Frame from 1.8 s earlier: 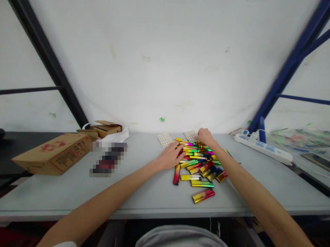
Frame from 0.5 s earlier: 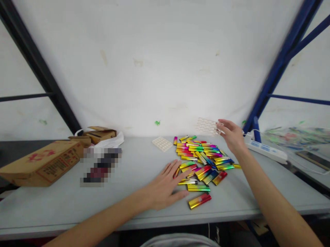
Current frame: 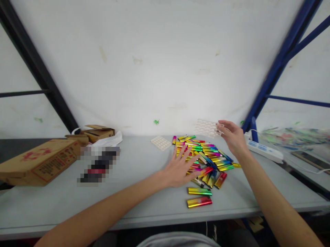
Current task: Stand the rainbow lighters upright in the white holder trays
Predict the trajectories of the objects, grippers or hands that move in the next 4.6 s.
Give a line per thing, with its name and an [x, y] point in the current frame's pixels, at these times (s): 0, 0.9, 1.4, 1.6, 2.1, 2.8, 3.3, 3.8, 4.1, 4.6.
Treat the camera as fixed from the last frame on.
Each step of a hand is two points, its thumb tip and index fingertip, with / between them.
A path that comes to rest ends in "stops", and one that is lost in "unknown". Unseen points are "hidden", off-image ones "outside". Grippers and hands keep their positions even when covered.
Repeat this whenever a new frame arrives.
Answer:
white holder tray: [208, 128] [192, 139] [165, 162] [165, 162] [172, 162] stops
green and gold lighter: hidden hidden hidden hidden [200, 144] [190, 130] [177, 146] stops
red and gold lighter: [199, 202] [209, 189] [203, 188] stops
left hand: [201, 176]/[201, 157] [202, 193]/[204, 171] [160, 172]/[163, 153] [159, 173]/[158, 156] [166, 172]/[163, 159] [165, 173]/[163, 158] [165, 173]/[163, 159] [165, 172]/[164, 159] [165, 173]/[164, 159] [163, 173]/[161, 158]
right hand: [217, 126]/[219, 123] [200, 135]/[201, 134] [181, 144]/[181, 144] [199, 146]/[197, 145] [198, 148]/[196, 145] [191, 125]/[191, 128] [174, 136]/[177, 147] [170, 148]/[178, 154] [169, 148]/[176, 154] [173, 145]/[179, 151]

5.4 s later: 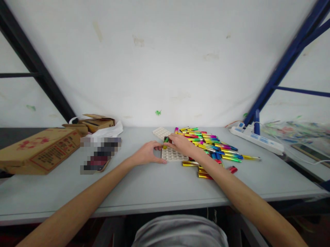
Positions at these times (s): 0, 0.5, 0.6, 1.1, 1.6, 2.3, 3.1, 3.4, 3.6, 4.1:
red and gold lighter: [207, 176] [208, 176] [210, 176] [213, 160] [175, 136] [175, 140] [161, 145] stops
left hand: [166, 163]/[165, 150] [162, 162]/[161, 150] [162, 162]/[161, 150] [162, 162]/[160, 150] [163, 162]/[162, 149] [163, 162]/[161, 150] [163, 161]/[159, 150] [164, 161]/[159, 150] [164, 161]/[160, 150] [161, 161]/[156, 151]
right hand: [165, 146]/[168, 144] [208, 175]/[202, 171] [216, 180]/[208, 176] [207, 156]/[203, 153] [174, 129]/[172, 136] [175, 130]/[173, 145] [161, 143]/[163, 146] [162, 144]/[164, 144] [162, 146]/[166, 141] [194, 161]/[193, 159]

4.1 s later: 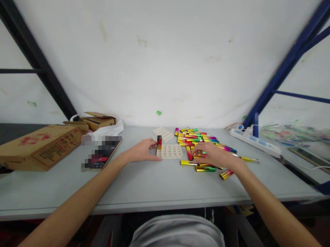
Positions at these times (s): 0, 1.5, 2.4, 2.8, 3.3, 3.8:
gold lighter: [199, 153] [176, 138] [172, 139] [164, 146] stops
right hand: [194, 161]/[193, 159] [174, 127]/[174, 142] [170, 133]/[167, 140] [164, 144]/[167, 148] [170, 141]/[172, 144] [186, 144]/[190, 146]

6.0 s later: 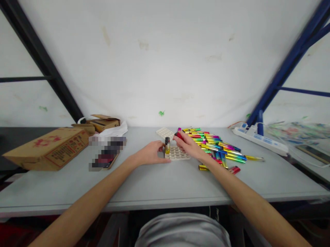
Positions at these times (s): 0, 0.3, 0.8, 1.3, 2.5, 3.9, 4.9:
red and gold lighter: [180, 137] [181, 141] [181, 142] [178, 140] [167, 148] stops
magenta and gold lighter: [179, 130] [179, 130] [179, 130] [179, 130] [179, 130] [178, 123] [180, 143]
right hand: [175, 137]/[176, 141] [172, 139]/[180, 147] [175, 142]/[179, 149] [172, 139]/[174, 143] [176, 140]/[179, 145] [176, 124]/[177, 125] [175, 143]/[180, 150]

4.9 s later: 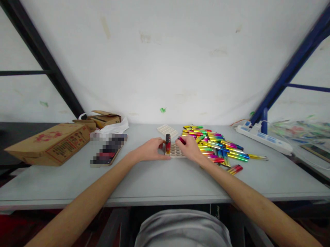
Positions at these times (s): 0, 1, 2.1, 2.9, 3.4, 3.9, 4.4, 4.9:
magenta and gold lighter: [182, 141] [172, 147] [168, 149] stops
green and gold lighter: hidden hidden [201, 138] [188, 137] [185, 138] [182, 137] [175, 140] [173, 141]
right hand: [176, 140]/[182, 147] [170, 148]/[174, 151] [201, 142]/[196, 140] [183, 129]/[185, 137] [181, 129]/[181, 142] [175, 136]/[174, 134] [175, 139]/[174, 137] [188, 134]/[186, 134]

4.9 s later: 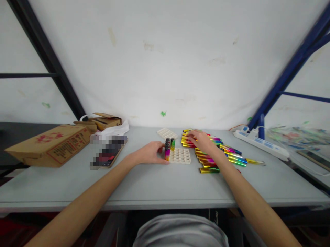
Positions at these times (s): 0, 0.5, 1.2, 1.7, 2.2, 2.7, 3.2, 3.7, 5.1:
red and gold lighter: hidden [190, 144] [186, 136] [186, 140] [185, 141] [175, 146] [172, 146] stops
red and gold lighter: hidden hidden hidden hidden hidden hidden hidden [190, 141] [186, 136]
right hand: [187, 138]/[185, 138] [188, 146]/[189, 146] [184, 131]/[185, 136] [184, 130]/[188, 144] [183, 130]/[180, 144] [173, 141]/[176, 144] [174, 147]/[179, 149] [190, 145]/[190, 144] [186, 127]/[182, 136]

